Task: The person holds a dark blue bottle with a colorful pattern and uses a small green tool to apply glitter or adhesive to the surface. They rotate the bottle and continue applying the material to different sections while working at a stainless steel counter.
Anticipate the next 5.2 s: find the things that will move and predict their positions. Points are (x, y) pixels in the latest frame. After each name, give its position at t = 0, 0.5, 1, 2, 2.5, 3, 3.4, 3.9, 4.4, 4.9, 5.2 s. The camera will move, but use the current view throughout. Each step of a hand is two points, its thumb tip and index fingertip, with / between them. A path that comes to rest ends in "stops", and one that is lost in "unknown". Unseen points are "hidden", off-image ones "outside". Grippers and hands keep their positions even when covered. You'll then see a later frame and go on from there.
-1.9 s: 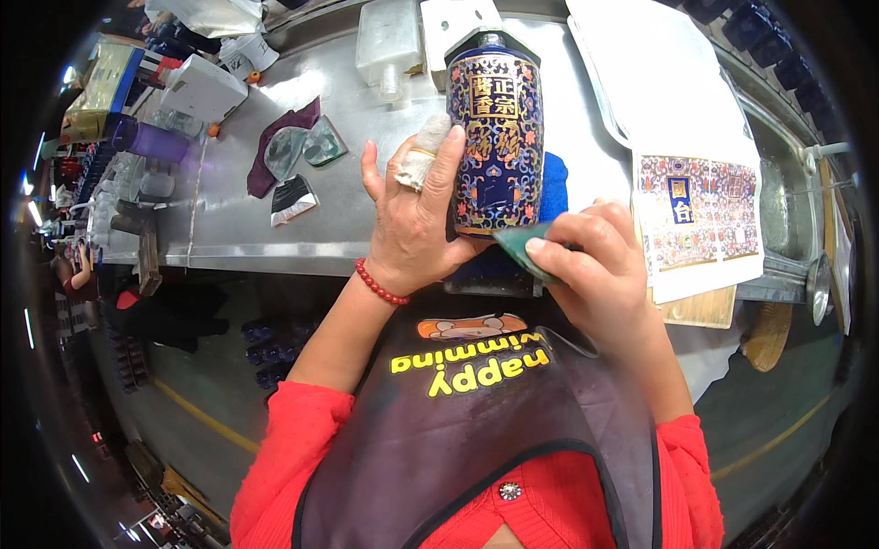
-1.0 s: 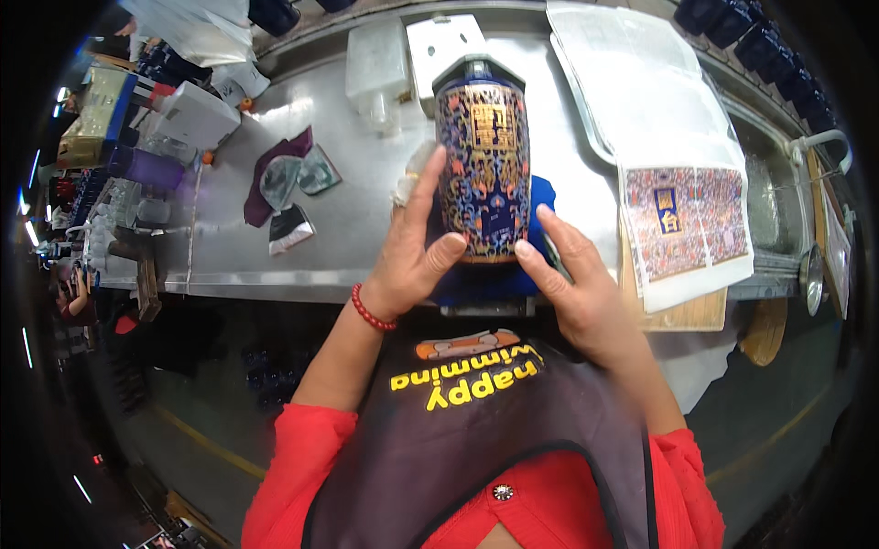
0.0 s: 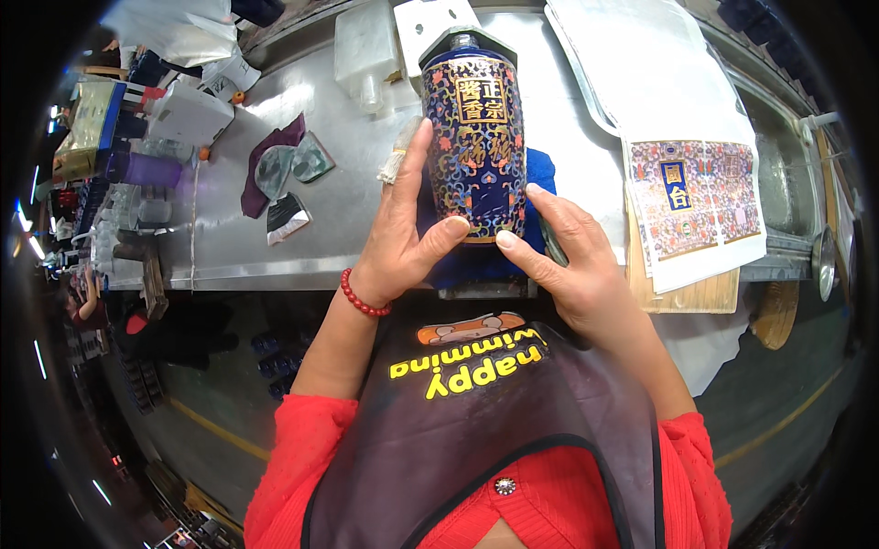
small green scraper: (552, 243) (559, 240) (561, 239) (543, 240) (554, 243) hidden hidden hidden hidden (570, 234) (499, 269)
left hand: (473, 226)/(423, 121) (484, 244)/(434, 136) (473, 253)/(458, 192) (450, 257)/(472, 242) (450, 256)/(471, 242) (493, 239)/(489, 181) (464, 255)/(478, 231) (484, 257)/(500, 235) (481, 253)/(501, 230) (461, 236)/(447, 177) (482, 242)/(461, 171)
right hand: (543, 267)/(503, 237) (548, 260)/(516, 226) (550, 259)/(518, 224) (535, 268)/(501, 235) (538, 269)/(511, 238) (541, 248)/(533, 203) (535, 245)/(523, 207) (536, 245)/(523, 207) (535, 245)/(522, 206) (550, 237)/(552, 194) (531, 276)/(515, 254)

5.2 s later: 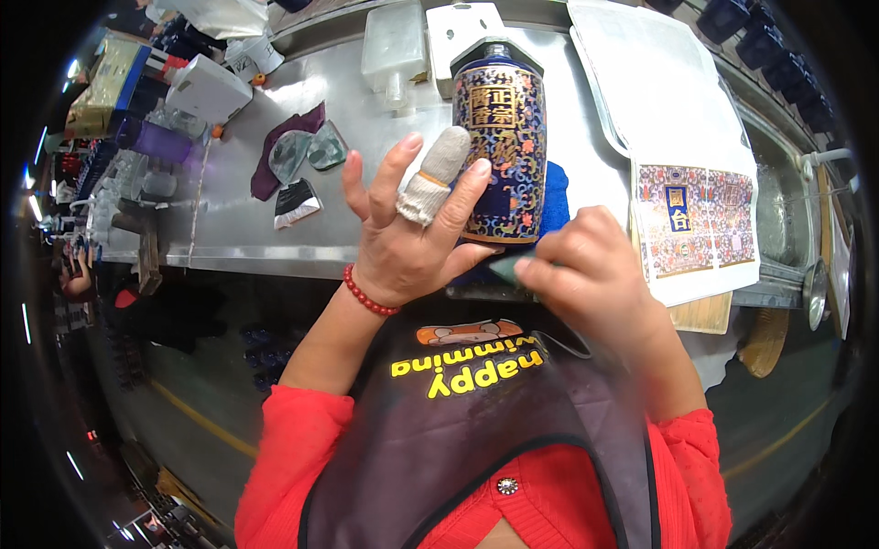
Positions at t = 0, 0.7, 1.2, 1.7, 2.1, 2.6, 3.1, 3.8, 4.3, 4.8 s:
small green scraper: (511, 269) (521, 281) (558, 76) (541, 56) (558, 124) (570, 221) (565, 223) (574, 222) (571, 237) (570, 242)
left hand: (494, 244)/(482, 172) (501, 243)/(458, 145) (482, 149)/(466, 75) (471, 176)/(461, 110) (488, 247)/(445, 149) (487, 232)/(452, 141) (491, 267)/(502, 230) (496, 247)/(470, 165) (490, 221)/(451, 142) (493, 228)/(451, 139)
right hand: (540, 279)/(528, 255) (539, 278)/(531, 257) (533, 100)/(537, 84) (519, 82)/(524, 66) (539, 105)/(545, 95) (557, 199)/(560, 193) (558, 234)/(557, 207) (574, 249)/(540, 216) (560, 259)/(517, 229) (553, 263)/(511, 235)

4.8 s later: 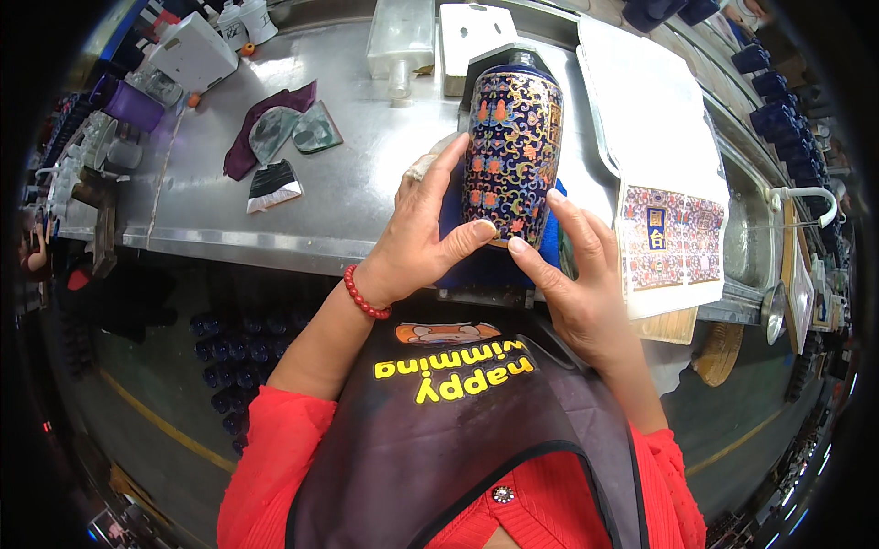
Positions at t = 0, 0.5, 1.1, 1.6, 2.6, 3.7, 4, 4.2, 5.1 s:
small green scraper: (567, 253) (562, 249) (561, 245) (562, 245) (575, 147) (592, 113) (585, 118) (579, 114) (572, 113)
left hand: (495, 232)/(459, 137) (502, 231)/(458, 131) (491, 250)/(477, 160) (494, 236)/(462, 150) (519, 219)/(486, 107) (544, 191)/(522, 94) (544, 171)/(518, 85) (537, 169)/(505, 83) (532, 185)/(497, 86)
right hand: (546, 271)/(513, 241) (543, 269)/(510, 239) (549, 268)/(511, 234) (547, 269)/(508, 238) (531, 189)/(535, 119) (540, 145)/(552, 85) (539, 150)/(546, 93) (535, 151)/(537, 90) (529, 151)/(530, 93)

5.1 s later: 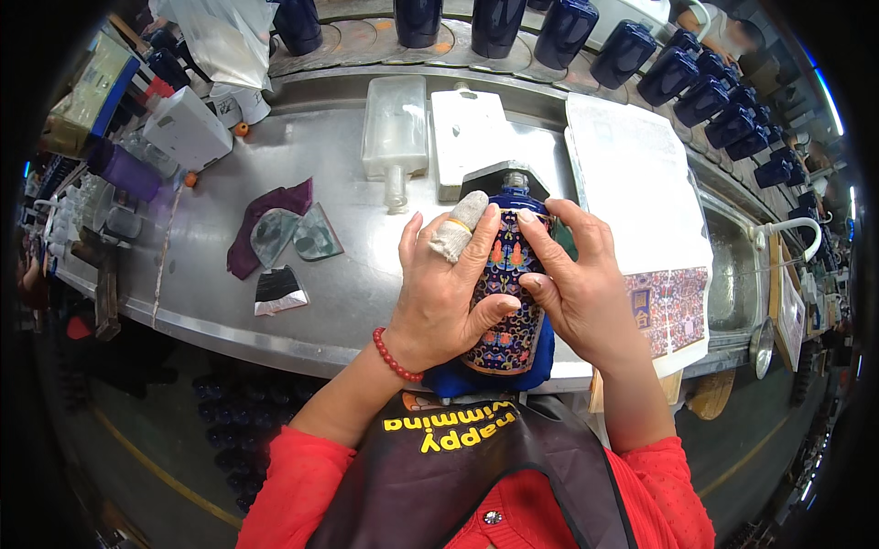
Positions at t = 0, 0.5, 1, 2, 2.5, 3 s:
small green scraper: (562, 236) (565, 243) (565, 249) (562, 280) (559, 295) (557, 301)
right hand: (521, 276)/(523, 217) (527, 281)/(523, 225) (528, 289)/(520, 234) (522, 318)/(520, 259) (518, 333)/(515, 278) (519, 340)/(516, 285)

